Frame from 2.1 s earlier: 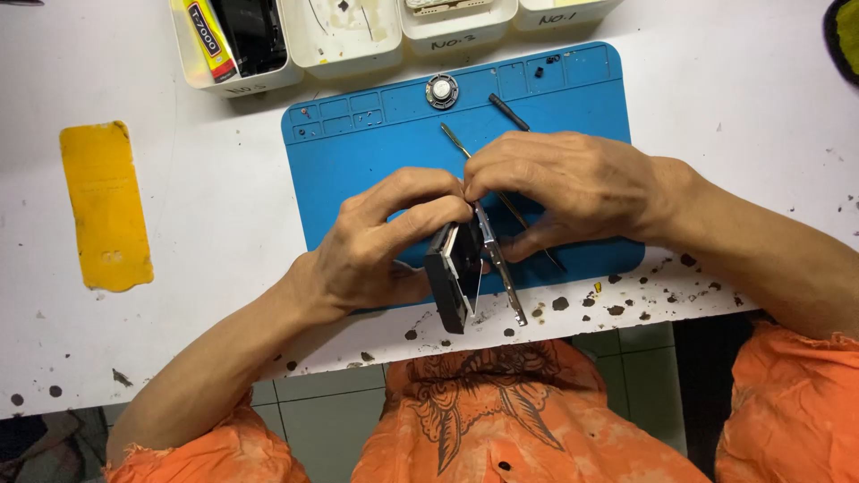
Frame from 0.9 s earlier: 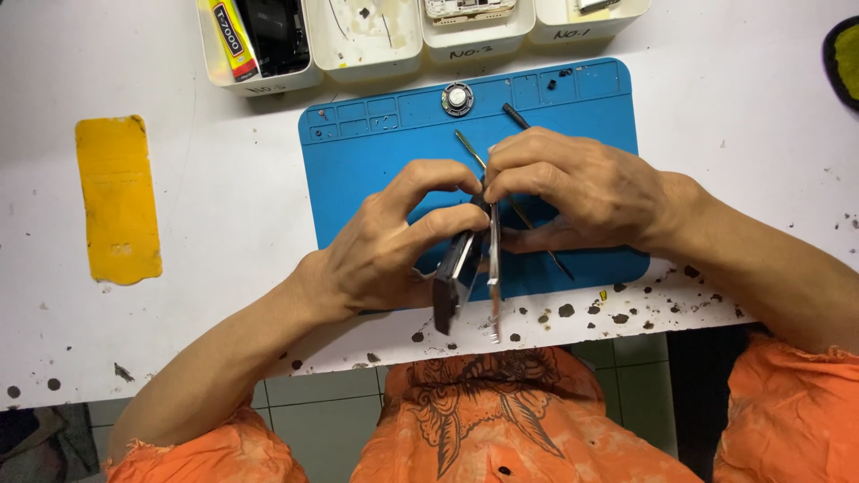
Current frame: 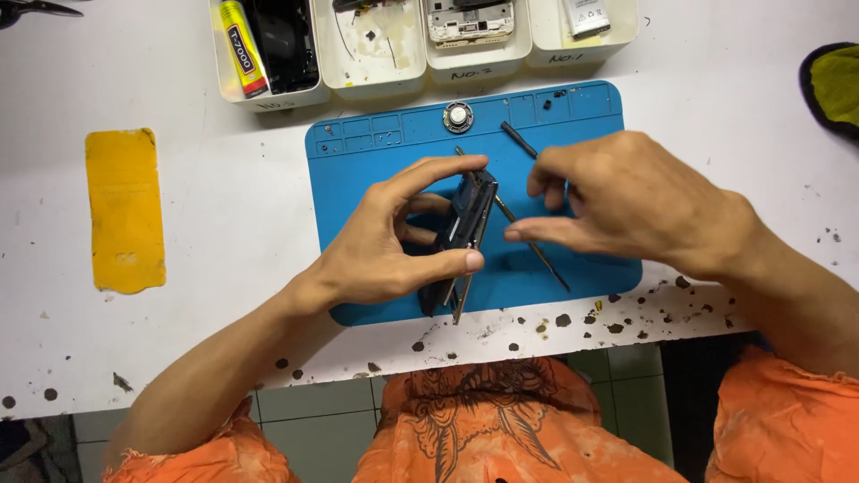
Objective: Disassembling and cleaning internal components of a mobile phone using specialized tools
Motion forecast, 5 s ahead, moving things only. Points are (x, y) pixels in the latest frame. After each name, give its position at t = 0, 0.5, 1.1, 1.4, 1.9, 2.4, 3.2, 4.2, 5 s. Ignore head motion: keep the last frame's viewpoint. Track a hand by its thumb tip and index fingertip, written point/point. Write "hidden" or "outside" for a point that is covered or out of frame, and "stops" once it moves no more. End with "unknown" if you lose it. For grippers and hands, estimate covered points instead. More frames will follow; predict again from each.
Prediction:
phone body with screen and keypad circuit board: (451, 243) (448, 242) (440, 228) (446, 226) (446, 228) (446, 229) (442, 231) (441, 232) (452, 238)
black phone front cover with keypad: (474, 251) (471, 247) (459, 237) (464, 237) (468, 239) (466, 237) (460, 242) (455, 241) (468, 252)
double-ended metal pry tool: (513, 220) (534, 209) (603, 150) (677, 135) (674, 146) (644, 205) (620, 231) (625, 167) (562, 201)
left hand: (481, 261)/(486, 160) (480, 242)/(483, 164) (471, 221)/(480, 151) (474, 222)/(477, 150) (480, 225)/(476, 154) (475, 221)/(479, 149) (467, 217)/(480, 161) (460, 211)/(475, 159) (479, 228)/(495, 172)
right hand: (519, 245)/(540, 197) (533, 216)/(534, 218) (578, 180)/(582, 149) (655, 160)/(616, 144) (615, 169)/(593, 147) (595, 222)/(584, 197) (584, 244)/(580, 221) (608, 170)/(605, 161) (518, 218)/(517, 191)

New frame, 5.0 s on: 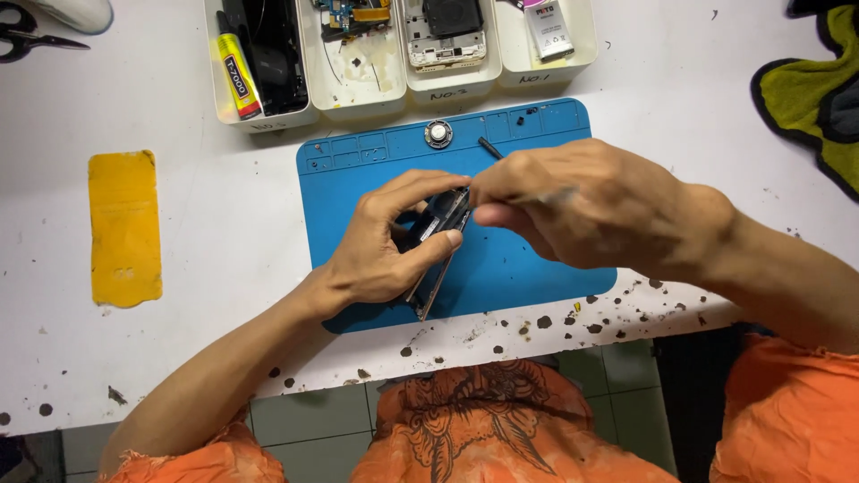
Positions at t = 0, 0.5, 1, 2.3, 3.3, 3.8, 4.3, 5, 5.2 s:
phone body with screen and keypad circuit board: (432, 244) (431, 252) (433, 244) (435, 247) (431, 247) (434, 246) (440, 249) (426, 218) (426, 217)
black phone front cover with keypad: (447, 258) (449, 266) (449, 260) (451, 260) (451, 259) (459, 257) (463, 261) (451, 237) (448, 236)
double-ended metal pry tool: (521, 203) (429, 174) (644, 198) (681, 192) (629, 206) (599, 234) (598, 246) (567, 171) (525, 210)
left hand: (457, 234)/(469, 183) (458, 236)/(459, 215) (457, 237)/(470, 188) (460, 238)/(471, 187) (460, 236)/(468, 181) (464, 236)/(468, 180) (470, 245)/(474, 185) (451, 228)/(433, 137) (448, 232)/(426, 133)
right hand: (487, 221)/(486, 198) (456, 195)/(448, 191) (614, 213)/(577, 213) (650, 210)/(603, 199) (606, 199)/(546, 206) (565, 234)/(529, 225) (554, 233)/(533, 232) (530, 170)/(581, 191) (483, 218)/(509, 194)

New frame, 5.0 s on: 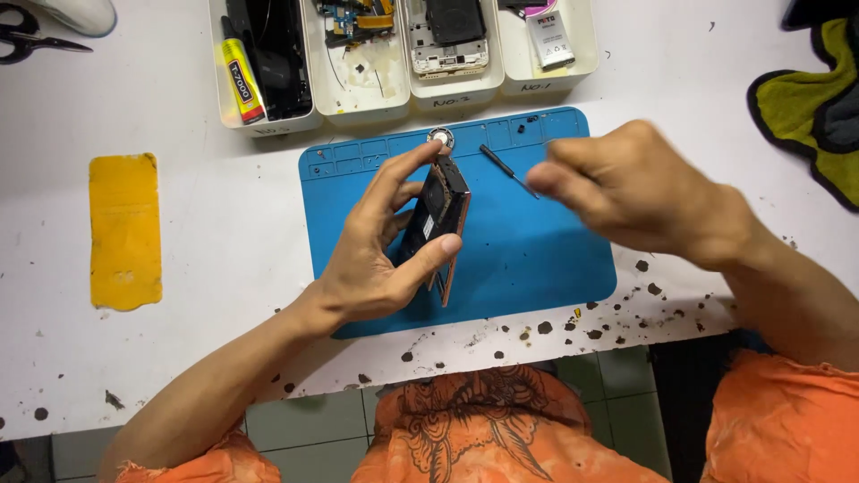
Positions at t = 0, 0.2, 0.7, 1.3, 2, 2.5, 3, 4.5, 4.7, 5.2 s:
phone body with screen and keypad circuit board: (431, 225) (431, 225) (441, 232) (449, 230) (449, 229) (448, 233) (450, 230) (416, 214) (415, 223) (413, 226)
black phone front cover with keypad: (455, 244) (452, 244) (468, 228) (470, 229) (473, 231) (481, 237) (476, 234) (498, 218) (494, 221) (488, 221)
double-ended metal pry tool: (570, 181) (527, 218) (520, 239) stops
left hand: (455, 236)/(439, 146) (453, 240)/(432, 142) (462, 269)/(458, 179) (467, 262)/(470, 194) (460, 260)/(465, 204) (462, 263)/(465, 213) (460, 262)/(464, 206) (442, 228)/(420, 198) (424, 234)/(425, 212) (417, 231)/(418, 219)
right hand: (534, 180)/(583, 201) (485, 226)/(512, 202) (468, 287)/(468, 162) (464, 274)/(468, 174) (464, 280)/(469, 187) (460, 282)/(485, 196) (454, 265)/(463, 195) (480, 226)/(491, 195) (493, 231)/(490, 200) (510, 225)/(500, 184)

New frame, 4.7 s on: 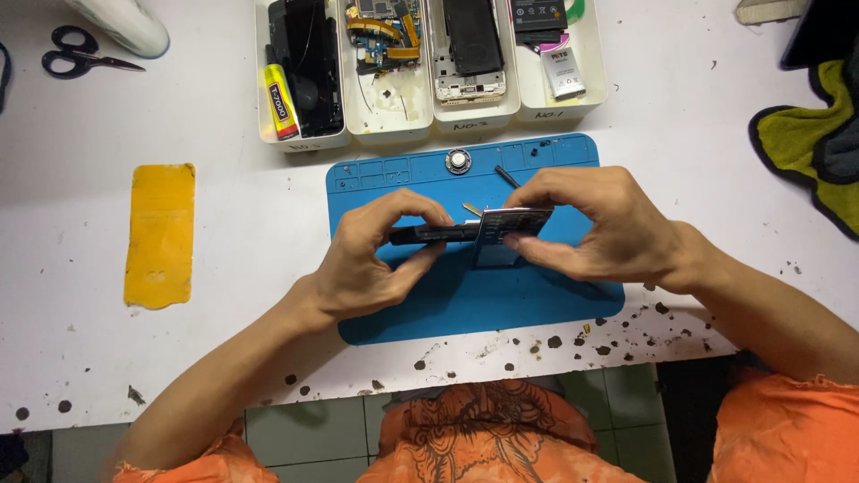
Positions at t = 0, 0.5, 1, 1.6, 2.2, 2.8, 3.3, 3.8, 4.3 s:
phone body with screen and keypad circuit board: (434, 235) (431, 238) (431, 242) (431, 241) (431, 245) (436, 251) (448, 261) (451, 260) (454, 265)
black phone front cover with keypad: (507, 235) (501, 235) (502, 237) (502, 239) (501, 241) (509, 246) (522, 226) (537, 209) (527, 221)
left hand: (441, 246)/(443, 224) (434, 243)/(437, 231) (438, 248)/(435, 240) (433, 246)/(434, 239) (440, 250)/(436, 243) (449, 276)/(456, 286) (465, 286)/(472, 291) (469, 301)/(473, 296) (477, 309)/(473, 301)
right hand: (507, 244)/(504, 215) (522, 240)/(514, 201) (521, 240)/(514, 211) (519, 240)/(514, 211) (521, 242)/(516, 215) (525, 237)/(517, 218) (536, 212)/(527, 197) (551, 202)/(548, 193) (544, 218)/(550, 207)

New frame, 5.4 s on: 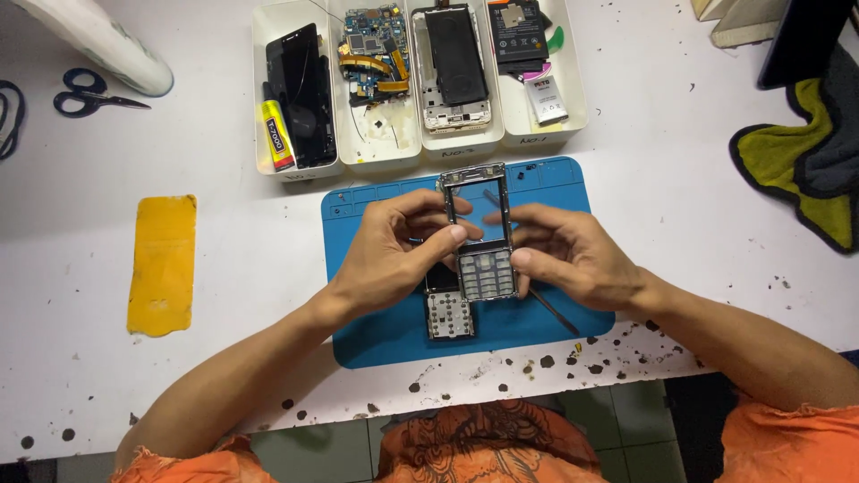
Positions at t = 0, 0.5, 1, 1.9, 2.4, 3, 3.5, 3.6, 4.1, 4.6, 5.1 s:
phone body with screen and keypad circuit board: (446, 286) (446, 286) (446, 286) (446, 286) (449, 280) (455, 271) (455, 271) (455, 271) (464, 272) stops
black phone front cover with keypad: (481, 233) (474, 257) (482, 237) (407, 195) (396, 209) (417, 232) (442, 237) (443, 235) (434, 233) (437, 240) (454, 259)
double-ended metal pry tool: (526, 284) (526, 284) (526, 284) (526, 284) (517, 279) (511, 275) (520, 276) stops
left hand: (468, 231)/(474, 205) (466, 215)/(468, 191) (431, 198)/(427, 241) (400, 231)/(397, 211) (389, 243)/(390, 222) (400, 262)/(412, 238) (427, 265)/(434, 249) (427, 265)/(435, 248) (423, 265)/(425, 246) (429, 274)/(431, 252) (442, 292)/(447, 267)
right hand: (516, 257)/(485, 220) (492, 284)/(478, 273) (503, 267)/(482, 249) (480, 346)/(460, 215) (483, 349)/(445, 217) (507, 267)/(523, 273) (500, 301)/(509, 239) (498, 338)/(473, 198) (489, 348)/(462, 209) (483, 269)/(472, 216) (475, 280)/(467, 256)

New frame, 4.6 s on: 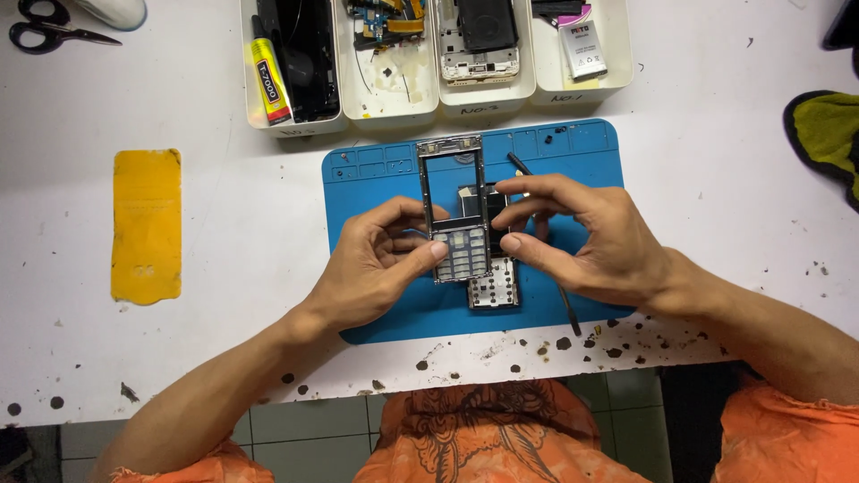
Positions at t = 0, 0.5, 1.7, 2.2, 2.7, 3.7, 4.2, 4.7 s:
black phone front cover with keypad: (455, 209) (473, 231) (467, 233) (456, 227) (458, 209) (460, 211) (464, 209) (468, 201)
left hand: (445, 248)/(447, 223) (459, 268)/(464, 240) (461, 267)/(466, 217) (446, 267)/(461, 219) (444, 259)/(453, 210) (457, 263)/(456, 215) (458, 261)/(456, 221) (464, 270)/(458, 214)
right hand: (507, 245)/(498, 184) (496, 256)/(487, 229) (489, 280)/(469, 233) (475, 289)/(470, 230) (495, 262)/(498, 183) (493, 264)/(483, 215) (498, 263)/(485, 213) (493, 265)/(491, 200)

